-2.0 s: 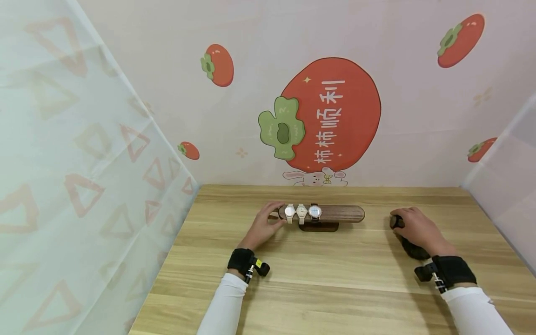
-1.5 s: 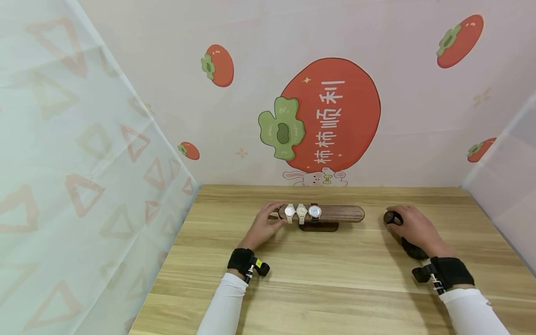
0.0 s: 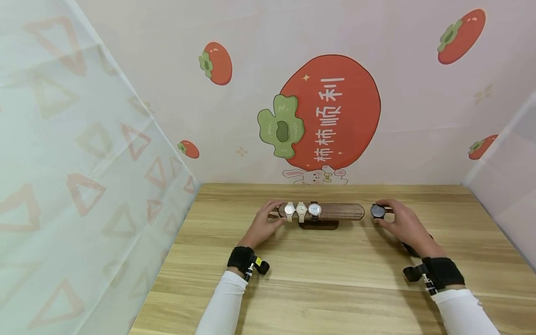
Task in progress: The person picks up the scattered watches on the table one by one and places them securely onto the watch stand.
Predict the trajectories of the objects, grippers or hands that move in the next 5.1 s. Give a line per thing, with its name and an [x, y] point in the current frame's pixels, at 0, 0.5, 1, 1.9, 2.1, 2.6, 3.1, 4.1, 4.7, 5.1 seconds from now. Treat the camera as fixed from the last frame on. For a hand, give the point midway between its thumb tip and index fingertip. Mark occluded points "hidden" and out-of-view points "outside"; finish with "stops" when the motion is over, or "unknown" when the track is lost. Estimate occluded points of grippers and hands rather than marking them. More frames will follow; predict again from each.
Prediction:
slim black watch with dark blue dial: [379, 211] [373, 210] [365, 212] [359, 211] [357, 211] [351, 211] [349, 211] [344, 211] [334, 210] [330, 210]
right hand: [374, 213] [370, 211] [363, 213] [355, 213] [352, 212] [347, 213] [346, 213] [344, 212] [334, 212] [329, 212]

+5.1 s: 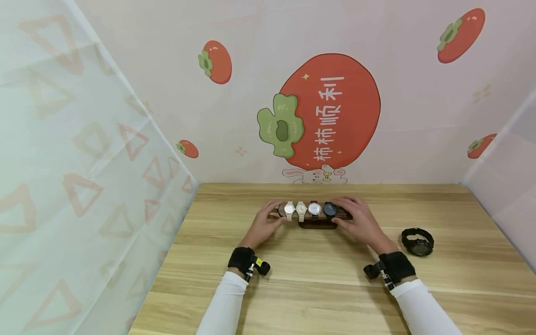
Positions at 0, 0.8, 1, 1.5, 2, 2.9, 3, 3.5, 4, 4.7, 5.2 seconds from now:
chunky black sports watch: [418, 242] [418, 242] [418, 242] [418, 242] [418, 242] [418, 242] [418, 242] [417, 242] [416, 243] [394, 241] [369, 239]
right hand: [329, 211] [327, 211] [327, 211] [334, 211] [355, 218] [403, 244] [405, 246] [418, 246] [418, 247] [394, 244] [368, 240]

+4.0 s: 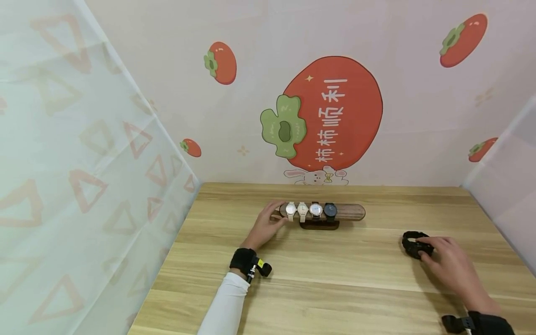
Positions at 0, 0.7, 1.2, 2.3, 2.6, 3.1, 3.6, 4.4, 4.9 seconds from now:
chunky black sports watch: [416, 245] [394, 242] [370, 239] [323, 234] stops
left hand: [284, 210] [283, 211] [282, 210] [301, 223] [308, 231] [315, 236] [315, 236] [310, 233] [312, 231]
right hand: [418, 249] [394, 245] [369, 241] [321, 235] [319, 230] [320, 227] [323, 229] stops

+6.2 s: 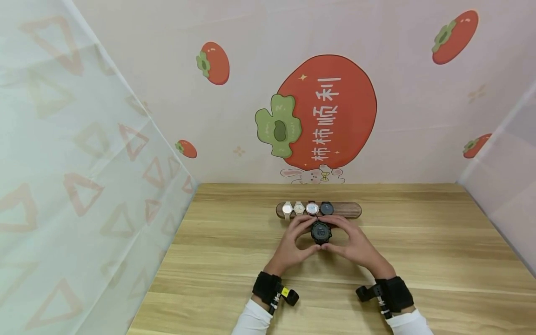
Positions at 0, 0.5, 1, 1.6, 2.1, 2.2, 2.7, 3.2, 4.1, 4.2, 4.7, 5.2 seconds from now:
chunky black sports watch: [321, 232] [321, 232] [323, 232] [326, 232] [341, 229] [344, 228] [358, 226] [368, 220] [365, 212] [363, 212] [359, 210] [354, 210]
left hand: [315, 233] [312, 232] [285, 213] [278, 211] stops
right hand: [318, 234] [317, 234] [318, 233] [322, 233] [337, 229] [340, 229] [353, 226] [364, 221] [362, 212] [361, 212] [357, 211] [352, 210]

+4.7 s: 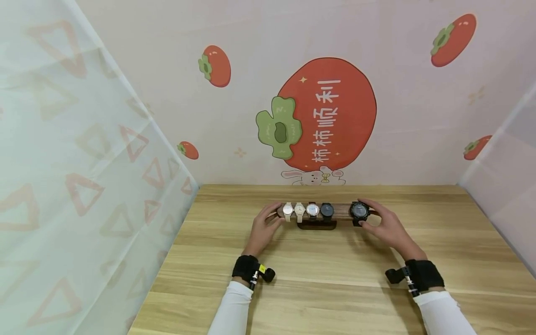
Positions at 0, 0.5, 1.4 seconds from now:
chunky black sports watch: [359, 211] [354, 211] [344, 212]
right hand: [358, 212] [352, 211] [342, 211]

